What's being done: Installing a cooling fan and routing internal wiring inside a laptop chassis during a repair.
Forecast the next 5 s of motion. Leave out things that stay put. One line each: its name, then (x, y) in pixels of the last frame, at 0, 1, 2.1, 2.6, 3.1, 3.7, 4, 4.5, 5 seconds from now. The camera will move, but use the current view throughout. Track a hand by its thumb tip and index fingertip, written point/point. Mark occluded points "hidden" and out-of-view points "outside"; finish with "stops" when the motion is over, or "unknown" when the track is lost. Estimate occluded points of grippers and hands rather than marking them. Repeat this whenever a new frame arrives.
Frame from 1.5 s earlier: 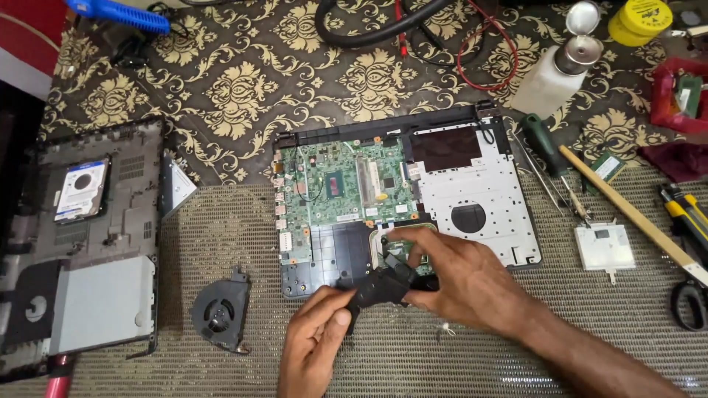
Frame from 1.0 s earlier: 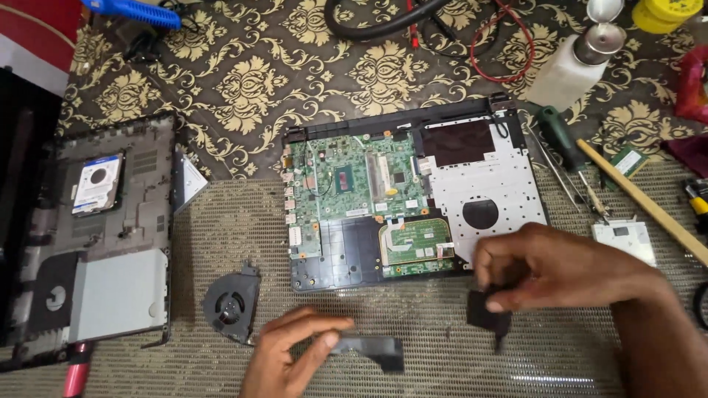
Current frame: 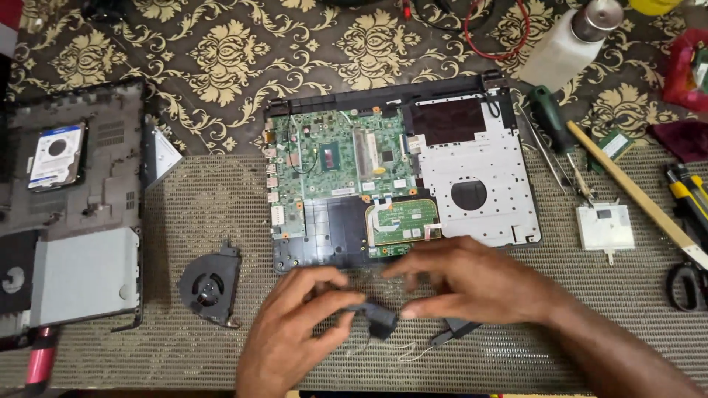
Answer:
long narrow black laptop speaker: (374, 316) (376, 317) (348, 307) (316, 266) (316, 259) stops
boxy black laptop speaker: (458, 327) (431, 296) (448, 293) (447, 230) (443, 222) (430, 235) (428, 220) stops
left hand: (353, 319)/(354, 298) (362, 334)/(361, 289) (351, 329)/(338, 289) (310, 289)/(301, 249) (310, 284)/(297, 235) (298, 277)/(282, 228) (301, 277)/(288, 236) (303, 284)/(274, 227) (302, 277)/(289, 238)
right hand: (408, 316)/(383, 278) (408, 324)/(406, 316) (459, 316)/(445, 273) (463, 261)/(432, 207) (465, 249)/(443, 195) (407, 257)/(400, 230) (360, 286)/(354, 253) (358, 272)/(349, 243) (364, 266)/(356, 250)

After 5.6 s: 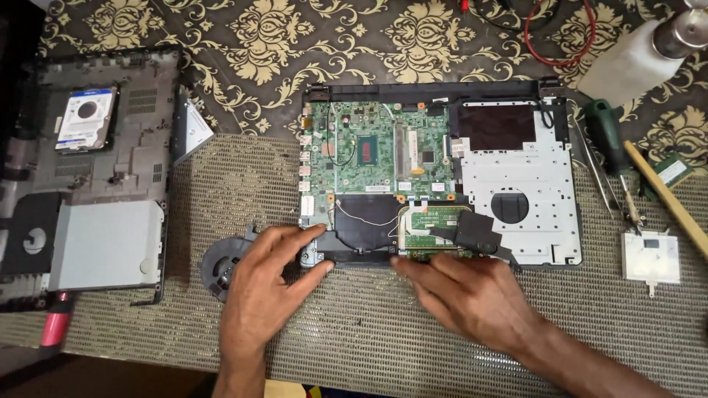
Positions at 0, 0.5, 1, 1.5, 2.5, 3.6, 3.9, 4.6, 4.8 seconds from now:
boxy black laptop speaker: (477, 234) (477, 234) (477, 234) (477, 234) (484, 233) (438, 232) stops
right hand: (417, 281)/(396, 263) (412, 274)/(394, 256) (411, 277)/(392, 255) (406, 274)/(385, 257) (503, 266)/(496, 227) (448, 269)/(445, 235) (449, 260)/(442, 234) (497, 233)/(483, 224) (476, 250)/(468, 233)

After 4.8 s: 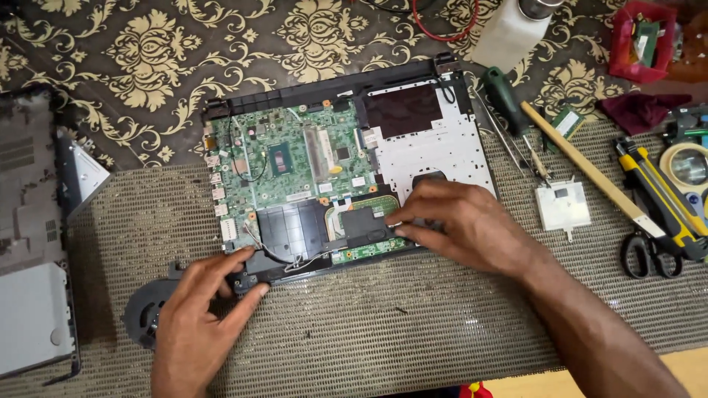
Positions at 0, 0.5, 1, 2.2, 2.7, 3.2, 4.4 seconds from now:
green-handled screwdriver: (510, 111) (510, 111) (510, 111) (510, 111) (510, 111) (506, 106) (443, 147)
left hand: (263, 298)/(249, 249) (263, 298)/(249, 252) (263, 296)/(249, 250) (263, 296)/(248, 252) (263, 295)/(249, 253) (264, 296)/(249, 253) (317, 235)/(321, 218)
right hand: (398, 239)/(388, 224) (397, 237)/(387, 224) (392, 228)/(377, 215) (374, 244)/(351, 220) (373, 248)/(354, 219) (504, 135)/(527, 101) (432, 158)/(513, 61)

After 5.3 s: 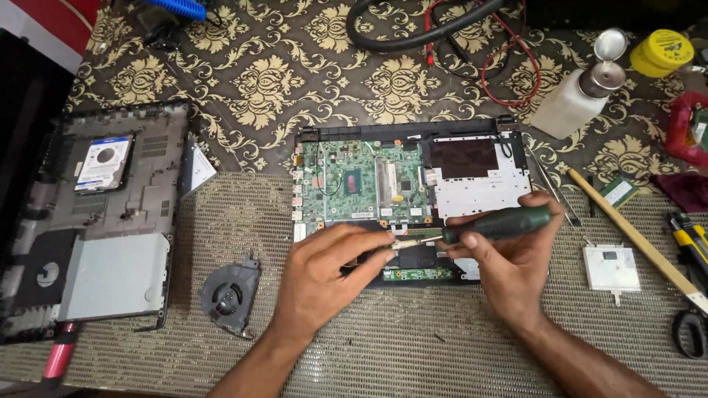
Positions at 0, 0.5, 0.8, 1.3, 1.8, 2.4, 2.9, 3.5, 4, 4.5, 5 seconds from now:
green-handled screwdriver: (478, 228) (475, 244) (475, 238) (475, 252) (493, 222) (481, 221) (476, 220) (482, 218) (561, 182) (546, 226) (523, 227)
left hand: (390, 259)/(385, 240) (389, 248)/(386, 241) (387, 249)/(380, 240) (386, 248)/(381, 246) (360, 235)/(359, 224) (375, 243)/(376, 232) (378, 242)/(379, 229) (390, 246)/(388, 232) (401, 289)/(405, 269) (410, 279)/(412, 249) (408, 277)/(412, 248)
right hand: (470, 236)/(525, 204) (455, 254)/(521, 239) (462, 245)/(523, 230) (454, 257)/(520, 245) (489, 223)/(545, 182) (480, 226)/(515, 199) (482, 225)/(515, 198) (486, 223)/(523, 191) (543, 173)/(643, 134) (522, 234)/(585, 193) (492, 235)/(539, 197)

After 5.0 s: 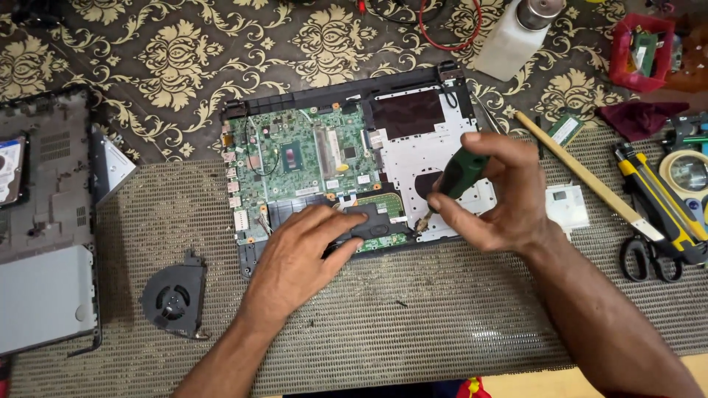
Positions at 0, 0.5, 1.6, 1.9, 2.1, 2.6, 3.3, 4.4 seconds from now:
green-handled screwdriver: (454, 182) (445, 205) (449, 217) (455, 231) (460, 227) (441, 241) (443, 185) (461, 187)
left hand: (360, 249)/(360, 218) (358, 248)/(359, 219) (313, 221)/(311, 195) (164, 174)/(157, 163) (166, 175)/(162, 164) (175, 175)/(170, 165) (365, 285)/(359, 263) (335, 285)/(334, 277)
right hand: (434, 194)/(473, 146) (432, 220)/(428, 165) (421, 253)/(418, 233) (423, 245)/(423, 245) (419, 257)/(409, 239) (425, 251)/(406, 239) (407, 231)/(411, 195) (442, 211)/(514, 112)

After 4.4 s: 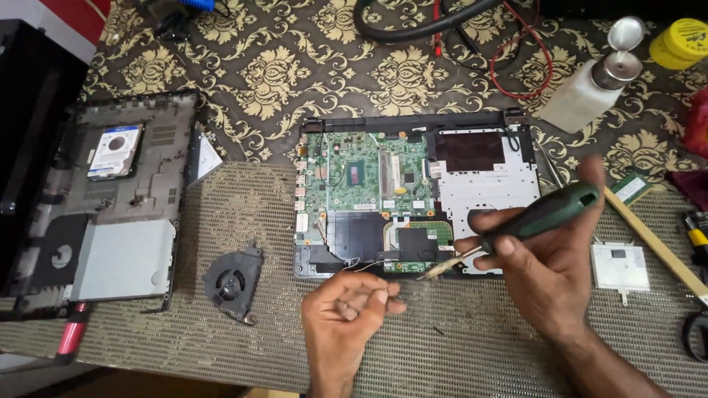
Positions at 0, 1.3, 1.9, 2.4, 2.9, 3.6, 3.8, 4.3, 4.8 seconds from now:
green-handled screwdriver: (522, 224) (473, 180) (413, 208) (377, 225) (385, 228) (386, 207) (392, 208) (385, 225) (373, 236)
left hand: (385, 295)/(386, 287) (300, 290)/(268, 243) (308, 289)/(287, 248) (346, 274)/(340, 242) (292, 263)/(285, 242) (346, 302)/(343, 269) (353, 289)/(351, 260) (299, 286)/(284, 254) (305, 291)/(286, 252)
right hand: (501, 243)/(583, 163) (440, 196)/(514, 130) (392, 240)/(429, 170) (366, 250)/(354, 207) (375, 266)/(361, 202) (373, 234)/(369, 183) (378, 242)/(374, 179) (369, 263)/(370, 247) (377, 260)/(366, 244)

